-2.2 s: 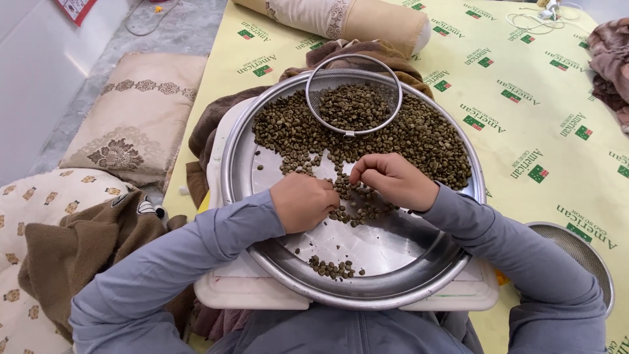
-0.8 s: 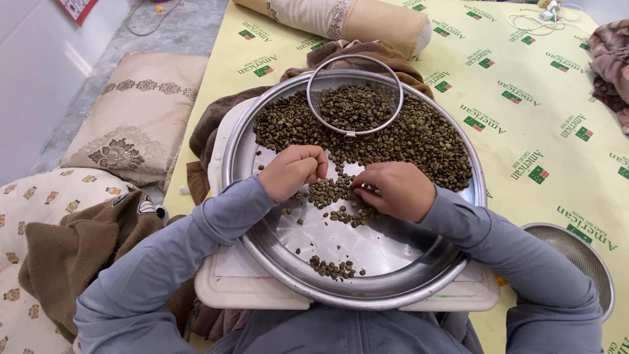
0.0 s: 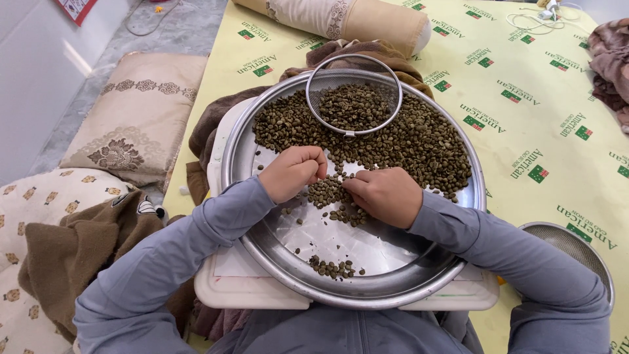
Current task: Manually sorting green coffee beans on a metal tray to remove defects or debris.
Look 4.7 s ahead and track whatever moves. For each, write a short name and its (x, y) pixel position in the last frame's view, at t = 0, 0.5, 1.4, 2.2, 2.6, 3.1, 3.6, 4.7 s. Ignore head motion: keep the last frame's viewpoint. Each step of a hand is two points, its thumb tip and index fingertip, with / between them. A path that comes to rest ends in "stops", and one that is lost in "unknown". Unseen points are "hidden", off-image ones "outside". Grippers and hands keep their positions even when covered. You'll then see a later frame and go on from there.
left hand: (311, 169)/(326, 179) (313, 170)/(328, 180) (316, 171)/(321, 170) (309, 191)/(309, 189) (310, 190)/(308, 186) (296, 180)/(308, 189) (315, 204)/(314, 202) (313, 204)/(313, 200)
right hand: (354, 190)/(349, 184) (358, 169)/(351, 170) (348, 185)/(348, 183) (357, 143)/(345, 143) (330, 207)/(328, 202) (321, 204)/(322, 199) (345, 168)/(340, 170) (357, 156)/(350, 158)

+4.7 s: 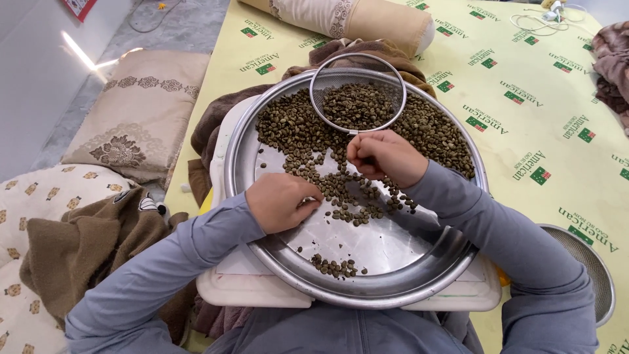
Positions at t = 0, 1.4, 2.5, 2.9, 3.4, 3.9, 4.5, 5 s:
left hand: (315, 202)/(314, 199) (313, 181)/(315, 184) (350, 83)/(369, 81) (348, 90)/(364, 82) (300, 184)/(304, 177) (292, 213)/(297, 196) (310, 199)/(318, 191) (303, 171)/(316, 165)
right hand: (359, 154)/(352, 157) (372, 132)/(364, 136) (389, 71)/(390, 58) (370, 132)/(368, 124) (371, 189)/(369, 184) (387, 211)/(384, 203) (384, 197)/(373, 187) (370, 195)/(360, 190)

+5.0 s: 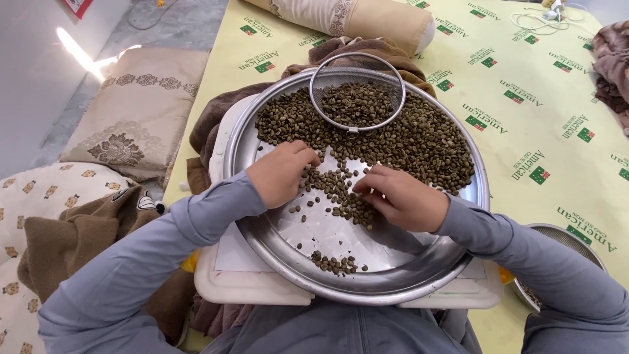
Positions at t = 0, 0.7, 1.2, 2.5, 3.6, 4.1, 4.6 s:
left hand: (301, 170)/(315, 164) (309, 184)/(306, 183) (312, 172)/(309, 173) (323, 184)/(315, 186) (297, 182)/(293, 177) (322, 193)/(314, 195) (320, 192)/(319, 189)
right hand: (368, 194)/(358, 189) (348, 188)/(349, 184) (354, 183)/(352, 180) (341, 191)/(335, 189) (330, 189)/(329, 187) (332, 186)/(334, 182) (362, 94)/(356, 88)

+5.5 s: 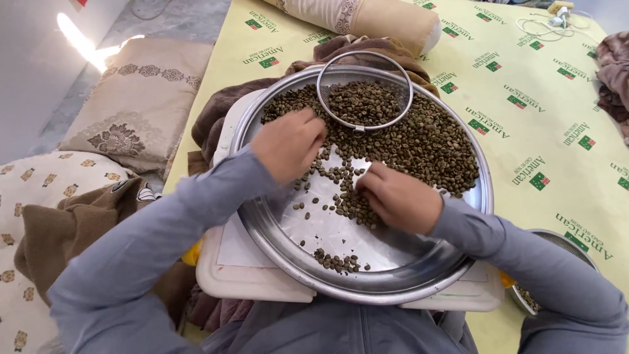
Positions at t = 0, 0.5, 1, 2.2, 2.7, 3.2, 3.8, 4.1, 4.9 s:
small batch of green coffee beans: (354, 204) (356, 236) (351, 240) stops
left hand: (319, 138)/(317, 136) (315, 222)/(320, 224) (308, 202)/(315, 206) (339, 206)/(339, 206) (351, 194)/(351, 189) (342, 97)/(337, 95) (293, 179)/(292, 178) (288, 179)/(290, 179) (290, 166)/(293, 163)
right hand: (368, 197)/(361, 190) (354, 190)/(356, 187) (351, 193)/(349, 190) (350, 191)/(350, 187) (372, 106)/(375, 99) (351, 168)/(350, 159) (353, 158)/(341, 151) (337, 178)/(328, 178) (320, 171)/(313, 172)

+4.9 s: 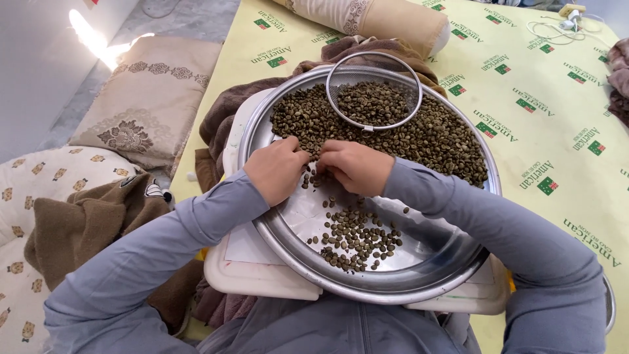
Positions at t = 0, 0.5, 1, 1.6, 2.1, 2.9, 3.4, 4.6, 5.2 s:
small batch of green coffee beans: (357, 237) (357, 237) (359, 238) (356, 243) (359, 247) (365, 254) (369, 265) (361, 260) (361, 260)
left hand: (299, 165)/(302, 161) (307, 165)/(308, 165) (302, 152)/(300, 151) (321, 199)/(320, 195) (306, 214)/(309, 207) (352, 223)/(354, 218) (365, 243)/(362, 237) (340, 199)/(339, 189) (349, 158)/(360, 155)
right hand: (330, 169)/(323, 171) (336, 163)/(327, 164) (310, 190)/(311, 183) (353, 194)/(358, 191) (368, 215)/(365, 214) (377, 223)/(375, 221) (382, 252)/(385, 245) (353, 174)/(353, 160) (372, 175)/(374, 171)

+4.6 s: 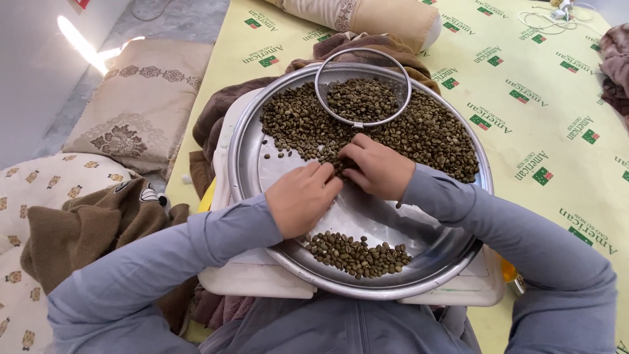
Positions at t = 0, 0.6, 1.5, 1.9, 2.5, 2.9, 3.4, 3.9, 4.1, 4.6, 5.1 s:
left hand: (333, 196)/(332, 186) (341, 155)/(352, 152) (346, 143)/(349, 145) (343, 151)/(344, 155) (345, 153)/(344, 156) (349, 150)/(345, 151) (350, 152)/(347, 147) (346, 152)/(349, 145) (346, 151)/(348, 148) (346, 145)/(351, 151) (341, 147)/(349, 150)
right hand: (346, 171)/(346, 157) (365, 171)/(367, 167) (363, 155)/(362, 152) (363, 162)/(363, 159) (371, 156)/(368, 153) (373, 164)/(372, 160) (376, 159)/(378, 154) (369, 153)/(367, 154) (374, 145)/(369, 148) (382, 141)/(373, 142) (365, 166)/(362, 164)

